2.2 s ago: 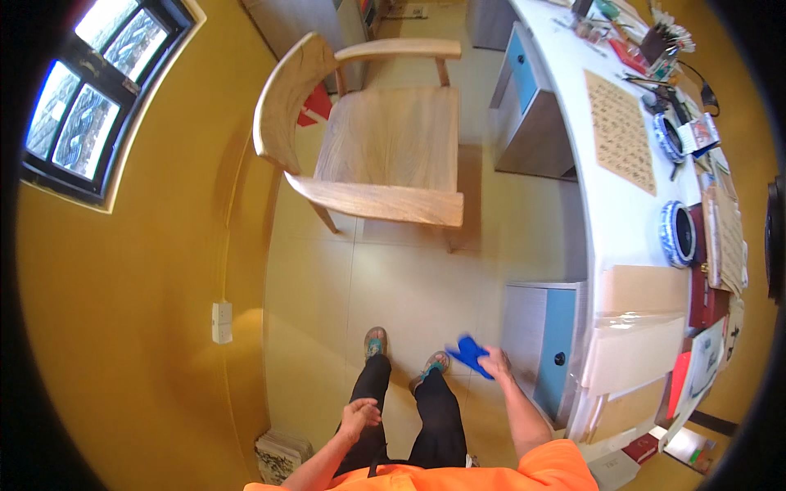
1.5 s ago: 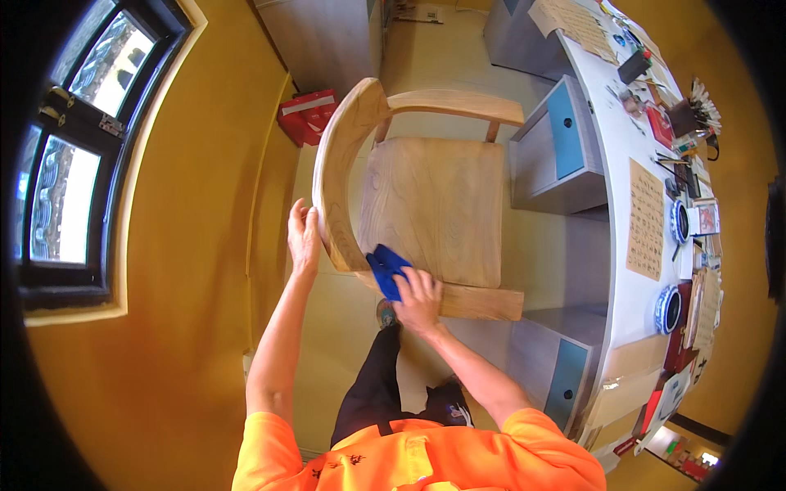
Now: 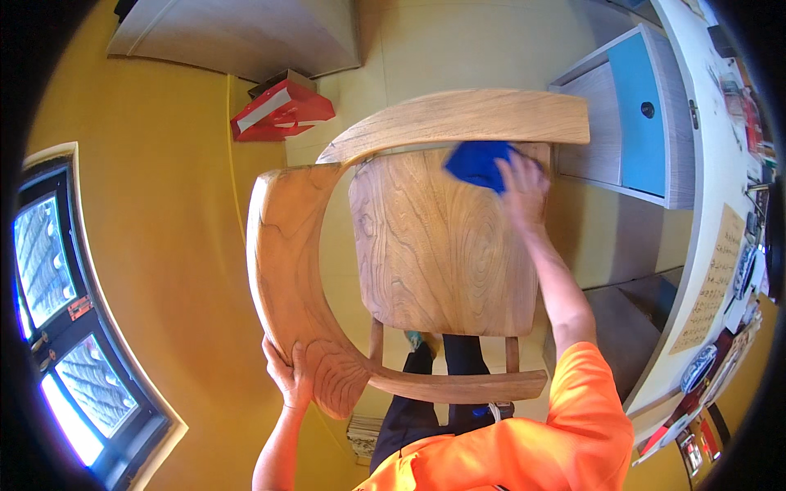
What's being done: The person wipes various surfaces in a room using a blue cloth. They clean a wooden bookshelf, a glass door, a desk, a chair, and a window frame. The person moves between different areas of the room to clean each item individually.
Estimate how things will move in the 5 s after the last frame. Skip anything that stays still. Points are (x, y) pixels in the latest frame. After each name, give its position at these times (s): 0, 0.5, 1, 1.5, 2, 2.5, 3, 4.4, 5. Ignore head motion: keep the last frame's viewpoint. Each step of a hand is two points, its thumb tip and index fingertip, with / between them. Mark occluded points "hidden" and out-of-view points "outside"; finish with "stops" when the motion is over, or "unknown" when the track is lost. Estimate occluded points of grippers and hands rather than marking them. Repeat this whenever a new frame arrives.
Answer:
blue cloth: (480, 164) (463, 226) (313, 125) (261, 207) (377, 345) (178, 198) (268, 132) (204, 394) (167, 396)
left hand: (297, 344)/(273, 326) (301, 342)/(278, 324) (308, 336)/(282, 315) (309, 332)/(305, 310) (308, 343)/(323, 331) (196, 264)/(218, 225) (334, 119)/(338, 95) (209, 400)/(201, 377) (197, 424)/(185, 416)
right hand: (504, 194)/(494, 170) (495, 246)/(483, 232) (371, 138)/(346, 124) (295, 231)/(274, 232) (375, 336)/(377, 329) (185, 221)/(171, 172) (336, 377)/(334, 353) (206, 425)/(201, 373) (172, 404)/(156, 381)

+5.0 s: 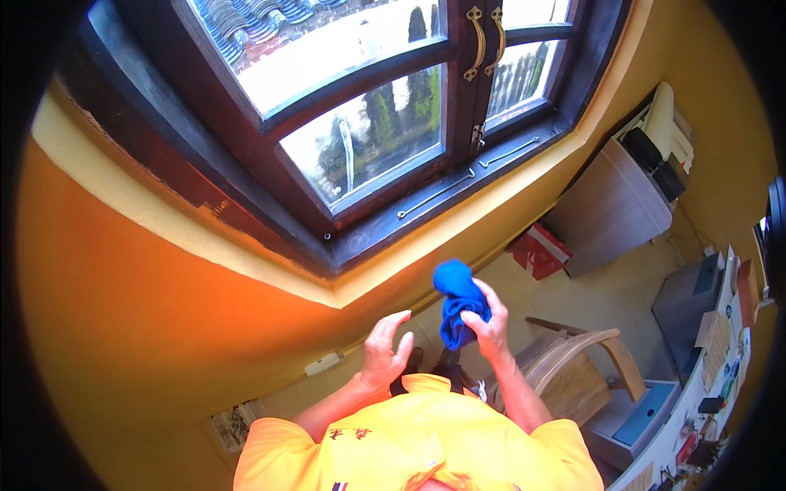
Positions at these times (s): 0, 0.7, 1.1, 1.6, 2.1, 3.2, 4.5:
blue cloth: (459, 302) (431, 210) (511, 173) (512, 151) (558, 135) (576, 126) outside
left hand: (414, 337)/(410, 318) (414, 278)/(417, 260) (425, 238)/(422, 209) (485, 201)/(488, 166) (483, 191)/(488, 166) (487, 192)/(493, 169) (481, 193)/(485, 171)
right hand: (463, 313)/(468, 284) (432, 203)/(424, 190) (525, 180)/(518, 163) (507, 164)/(500, 150) (550, 135)/(551, 130) (573, 138)/(573, 133) outside

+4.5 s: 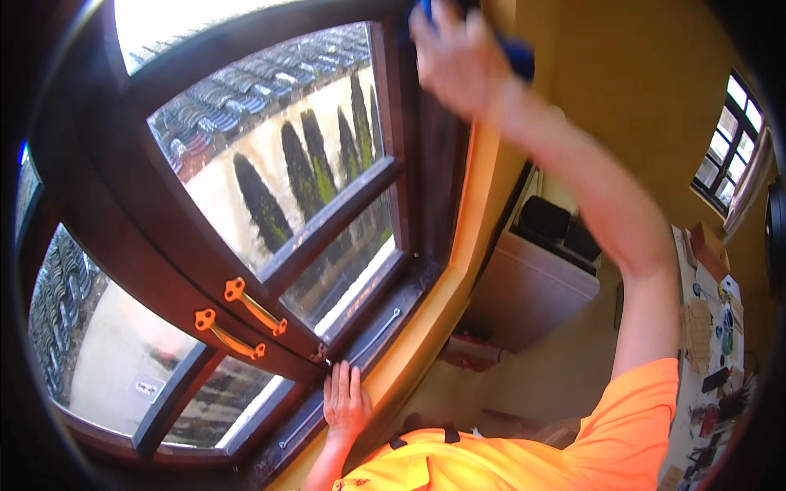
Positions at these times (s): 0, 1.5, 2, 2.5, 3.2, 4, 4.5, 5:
blue cloth: (479, 37) (417, 289) (413, 255) (367, 332) (271, 423) (244, 488) (174, 441) (293, 475)
left hand: (359, 390)/(356, 370) (364, 384)/(363, 362) (364, 385)/(362, 363) (364, 385)/(360, 362) (357, 475)/(355, 463) outside outside/(342, 489) (361, 483)/(366, 478)
right hand: (445, 69)/(441, 56) (430, 269)/(419, 259) (417, 262)/(415, 257) (359, 330)/(349, 322) (267, 421)/(261, 412) (246, 485)/(232, 469) (204, 456)/(189, 449) (298, 476)/(286, 462)

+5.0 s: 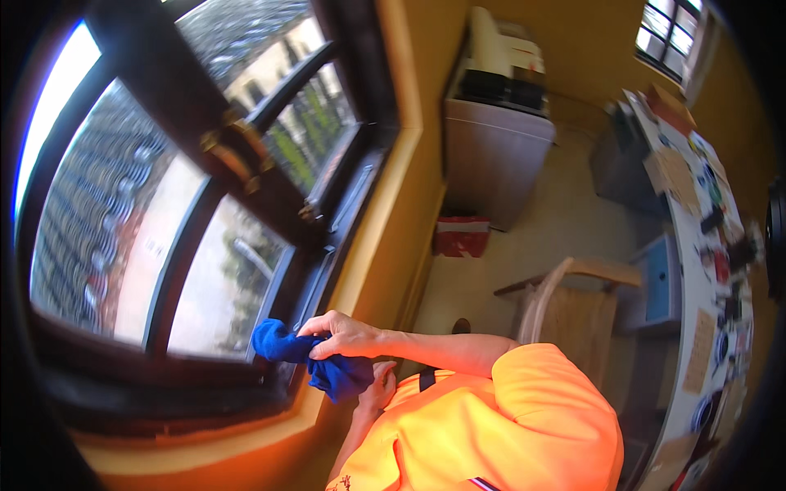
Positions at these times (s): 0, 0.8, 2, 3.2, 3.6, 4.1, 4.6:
blue cloth: (312, 356) (516, 267) (473, 190) (466, 162) (524, 142) (470, 109) (538, 126)
left hand: (392, 372)/(394, 363) (484, 278)/(477, 279) (470, 175)/(479, 184) (450, 152)/(449, 154) (536, 140)/(525, 145) (473, 104)/(461, 103) (548, 133)/(540, 127)
right hand: (317, 353)/(302, 343) (529, 265)/(524, 256) (535, 265)/(532, 266) (589, 177)/(585, 180) (578, 159)/(574, 162) (579, 158)/(576, 160) (589, 171)/(586, 173)

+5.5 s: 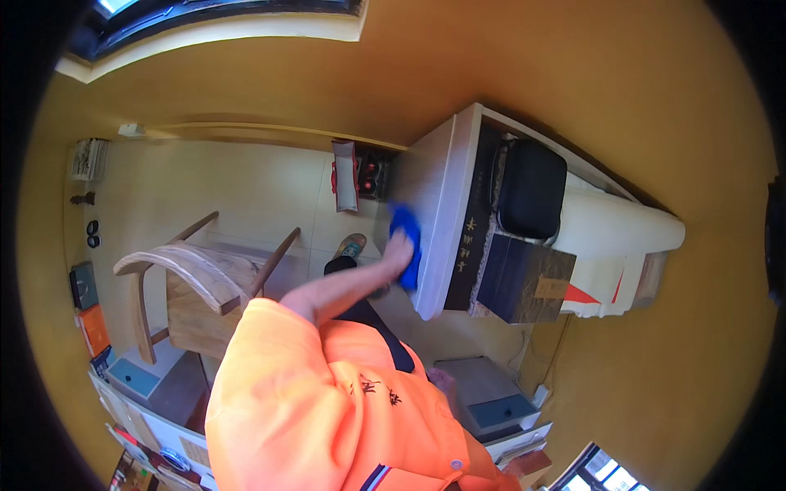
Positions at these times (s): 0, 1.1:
blue cloth: (407, 245) (363, 297)
left hand: (410, 226)/(407, 224) (355, 279)/(369, 273)
right hand: (430, 375)/(429, 369) (368, 335)/(367, 294)

